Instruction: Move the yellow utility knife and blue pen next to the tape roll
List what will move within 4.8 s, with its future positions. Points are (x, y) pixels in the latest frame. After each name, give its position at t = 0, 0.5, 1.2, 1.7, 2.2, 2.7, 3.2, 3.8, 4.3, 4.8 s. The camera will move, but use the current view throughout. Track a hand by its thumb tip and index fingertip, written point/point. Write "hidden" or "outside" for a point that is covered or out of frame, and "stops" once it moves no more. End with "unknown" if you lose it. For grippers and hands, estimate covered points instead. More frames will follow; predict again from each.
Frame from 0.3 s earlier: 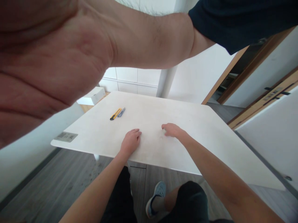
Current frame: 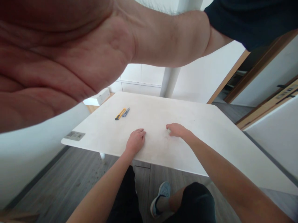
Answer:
clear tape roll: (169, 131) (169, 131) (169, 131) (169, 130) (168, 131) (168, 130) (178, 128) (221, 132) (223, 135) (222, 135)
right hand: (171, 134)/(167, 129) (171, 134)/(167, 130) (171, 134)/(167, 129) (171, 134)/(167, 129) (170, 134)/(167, 129) (170, 135)/(166, 129) (179, 132)/(176, 127) (217, 135)/(216, 131) (221, 138)/(218, 134) (220, 138)/(218, 134)

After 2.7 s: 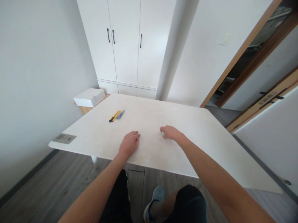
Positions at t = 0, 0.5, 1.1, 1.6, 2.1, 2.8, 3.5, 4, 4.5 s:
clear tape roll: (163, 133) (172, 130) (212, 135) (214, 137) (213, 138) (215, 137) stops
yellow utility knife: (115, 116) (115, 116) (115, 116) (115, 116) (115, 116) (115, 116) (115, 116) (108, 115) (109, 122)
right hand: (165, 137)/(161, 132) (174, 135)/(170, 130) (209, 138)/(208, 134) (213, 141)/(210, 137) (211, 141)/(210, 137) (211, 137)/(214, 131) (116, 118)/(117, 121) (110, 120)/(110, 118) (113, 121)/(113, 122)

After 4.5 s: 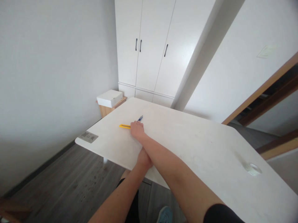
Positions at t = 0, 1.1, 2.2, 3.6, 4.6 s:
yellow utility knife: (128, 127) (252, 183) (258, 186) stops
blue pen-like cutter: (140, 120) (140, 120) (140, 120) (265, 197) (282, 208)
right hand: (132, 126)/(131, 126) (262, 188)/(251, 180) (139, 120)/(143, 122) (270, 202)/(264, 197) (226, 175)/(222, 168)

